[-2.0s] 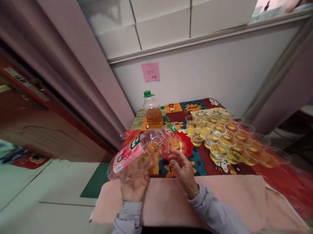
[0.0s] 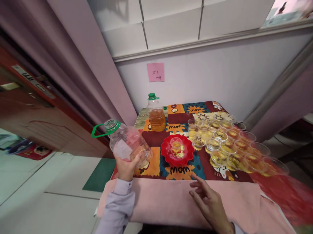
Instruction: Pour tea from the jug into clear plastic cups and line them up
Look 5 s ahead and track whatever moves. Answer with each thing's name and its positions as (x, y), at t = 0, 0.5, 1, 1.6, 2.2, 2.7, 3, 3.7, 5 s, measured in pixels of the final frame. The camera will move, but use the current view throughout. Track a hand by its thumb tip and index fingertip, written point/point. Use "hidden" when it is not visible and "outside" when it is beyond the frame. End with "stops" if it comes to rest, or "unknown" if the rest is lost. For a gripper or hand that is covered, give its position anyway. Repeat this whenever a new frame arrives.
clear plastic jug with pink label and green handle: (130, 146) (139, 132) stops
clear plastic cup: (176, 146) (176, 146) (176, 146) (176, 146) (176, 146) (175, 142) (180, 137) (179, 141) (177, 144)
left hand: (142, 152)/(123, 145) (147, 137)/(131, 133) (145, 143)/(127, 141) (165, 151)/(164, 150) (166, 149)/(165, 148) (168, 152)/(163, 147) stops
right hand: (191, 190)/(191, 177) (191, 187)/(188, 181) (190, 185)/(188, 180) (186, 159)/(190, 154) (186, 161)/(187, 159) (173, 144)/(175, 133) (176, 138)/(180, 130) (177, 142)/(180, 132) (179, 147)/(180, 142)

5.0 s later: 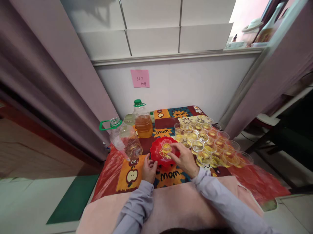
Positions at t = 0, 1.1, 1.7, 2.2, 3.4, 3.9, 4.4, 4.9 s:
clear plastic cup: (167, 150) (186, 147) (190, 156) (189, 156) hidden hidden (190, 157) hidden
right hand: (169, 153)/(169, 148) (184, 152)/(183, 135) (187, 159)/(188, 144) (185, 158)/(189, 145) (167, 152)/(167, 164) (185, 173)/(178, 169) (165, 206)/(168, 210) (168, 141)/(172, 119)

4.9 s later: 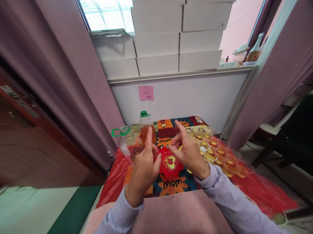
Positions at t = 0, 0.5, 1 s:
left hand: (158, 154)/(150, 132) (155, 143)/(149, 123) (155, 144)/(151, 123)
right hand: (170, 146)/(173, 126) (177, 138)/(177, 119) (177, 138)/(176, 118)

